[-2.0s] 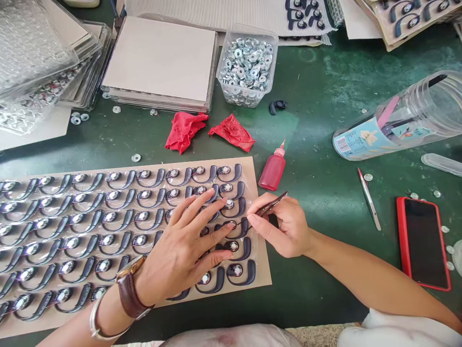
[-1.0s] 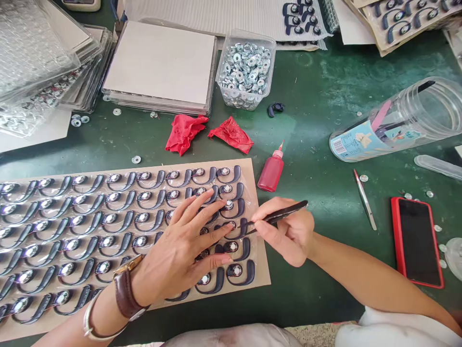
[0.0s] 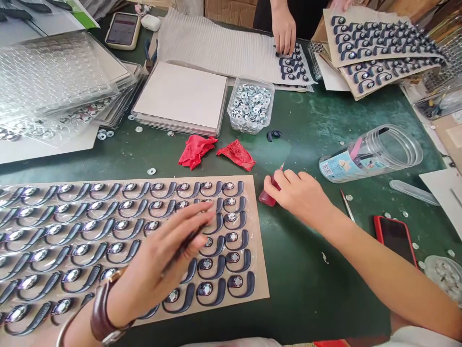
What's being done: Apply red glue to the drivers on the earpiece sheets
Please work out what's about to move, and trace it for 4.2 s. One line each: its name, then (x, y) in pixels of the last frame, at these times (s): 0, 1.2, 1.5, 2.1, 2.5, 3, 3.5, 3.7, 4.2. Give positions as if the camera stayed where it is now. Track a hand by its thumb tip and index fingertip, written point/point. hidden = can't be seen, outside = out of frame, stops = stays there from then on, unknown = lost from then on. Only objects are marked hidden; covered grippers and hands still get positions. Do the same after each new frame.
black tweezers: (184, 247) hidden hidden (222, 252) (194, 273) (169, 294) (150, 317) (143, 322) (139, 326)
red glue squeeze bottle: (269, 193) (276, 174) stops
small round silver driver: hidden hidden hidden (269, 216) (280, 223) (282, 223) (279, 224) (264, 226) (204, 222)
left hand: (197, 238)/(212, 217) (210, 235)/(230, 224) (209, 236)/(230, 224) (203, 241)/(227, 225) (185, 261)/(210, 243) (161, 279)/(183, 259) (140, 300)/(168, 274) (132, 304)/(163, 277) (125, 308)/(159, 281)
right hand: (290, 183)/(270, 180) (242, 215)/(242, 219) (236, 219)/(233, 216) (281, 223)/(274, 218) (285, 229)/(281, 220) (288, 224)/(284, 225) (283, 229)/(280, 225) (264, 229)/(262, 222) (210, 227)/(207, 225)

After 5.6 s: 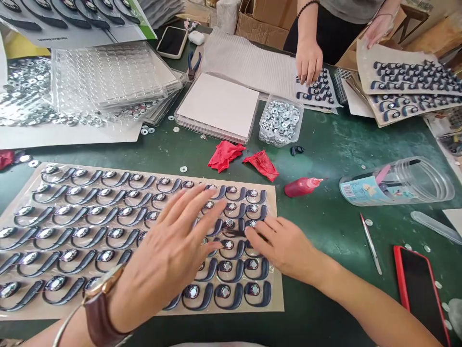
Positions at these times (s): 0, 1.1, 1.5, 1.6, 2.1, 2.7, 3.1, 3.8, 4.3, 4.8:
black tweezers: (242, 233) (245, 221) (246, 221) (247, 221) (246, 220) (280, 212) (268, 214) (244, 220) (252, 220) (257, 220)
red glue squeeze bottle: (301, 187) (301, 187) (301, 187) (301, 187) (301, 187) (301, 187) (301, 187) (286, 157) (280, 171) (275, 174)
left hand: (217, 240)/(228, 215) (221, 237)/(225, 223) (220, 240)/(226, 225) (220, 239)/(226, 225) (221, 239)/(227, 225) (232, 237)/(235, 226) (230, 239)/(238, 228) (244, 224)/(254, 207) (257, 220)/(260, 209) (261, 229)/(266, 215)
right hand: (255, 242)/(244, 235) (266, 223)/(247, 218) (265, 222)/(247, 219) (265, 222)/(247, 219) (266, 222)/(248, 219) (298, 224)/(268, 208) (265, 239)/(245, 234) (291, 145)/(280, 166) (269, 167)/(270, 172) (260, 175)/(263, 175)

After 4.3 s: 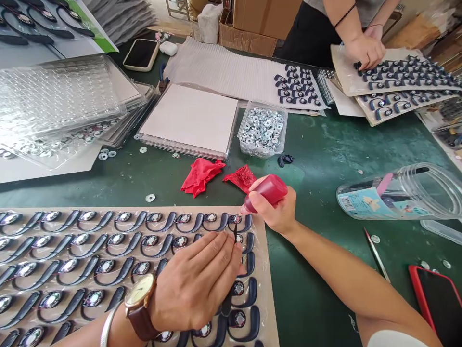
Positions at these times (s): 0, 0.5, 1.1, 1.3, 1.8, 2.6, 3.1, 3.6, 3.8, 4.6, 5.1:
black tweezers: (231, 270) (240, 264) (241, 266) (241, 265) (240, 265) (217, 257) (205, 224) (206, 285) (221, 294) (222, 295) (214, 293)
red glue squeeze bottle: (266, 194) (260, 198) (264, 194) (265, 193) (261, 192) (266, 192) (263, 194) (272, 197) (270, 211) stops
left hand: (237, 269)/(242, 250) (246, 277)/(251, 258) (247, 272)/(250, 255) (247, 271)/(250, 255) (247, 270)/(250, 255) (222, 248)/(237, 240) (218, 224)/(228, 222) (218, 270)/(233, 258) (224, 297)/(237, 274) (227, 292)/(241, 274) (224, 277)/(241, 268)
right hand: (249, 194)/(252, 198) (240, 203)/(245, 201) (243, 197)/(249, 198) (246, 194)/(250, 197) (243, 194)/(249, 202) (248, 193)/(254, 206) (243, 197)/(250, 209) (253, 201)/(261, 212) (252, 216)/(256, 222) (245, 220)/(251, 217) (248, 216)/(254, 221)

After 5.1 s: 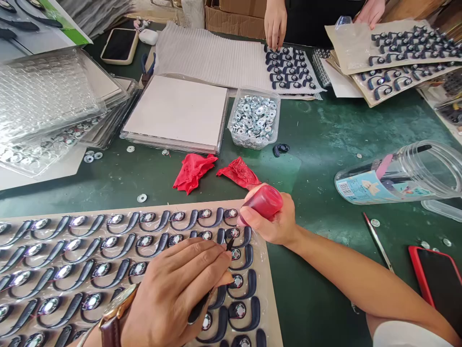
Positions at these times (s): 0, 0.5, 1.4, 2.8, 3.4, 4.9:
black tweezers: (207, 291) (203, 277) (199, 235) (270, 213) (113, 266) outside
red glue squeeze bottle: (261, 204) (263, 204) (259, 209) (269, 182) (275, 185) (217, 257)
left hand: (218, 274)/(235, 264) (213, 266)/(230, 260) (211, 235)/(222, 234) (213, 232)/(222, 228) (153, 265)/(164, 244) outside/(206, 311)
right hand: (241, 210)/(248, 214) (243, 207)/(248, 217) (236, 217)/(244, 221) (252, 212)/(245, 212) (298, 187)/(267, 179) (198, 272)/(206, 254)

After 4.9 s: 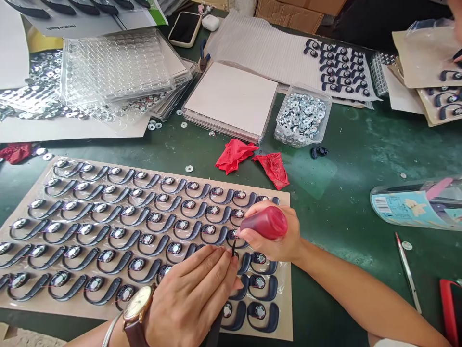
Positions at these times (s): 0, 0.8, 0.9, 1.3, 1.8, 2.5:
black tweezers: (224, 294) (224, 291) (223, 291) (216, 294) (209, 290) (195, 266)
red glue squeeze bottle: (264, 224) (269, 216) (268, 215) (272, 213) (276, 216) (271, 221)
left hand: (228, 289)/(241, 266) (229, 287)/(240, 266) (229, 286)/(240, 266) (228, 276)/(239, 263) (225, 270)/(237, 259) (216, 251)/(229, 251)
right hand: (240, 234)/(247, 222) (245, 220)/(253, 215) (244, 221)/(252, 215) (249, 215)/(255, 221) (251, 218)/(256, 215) (247, 229)/(257, 224)

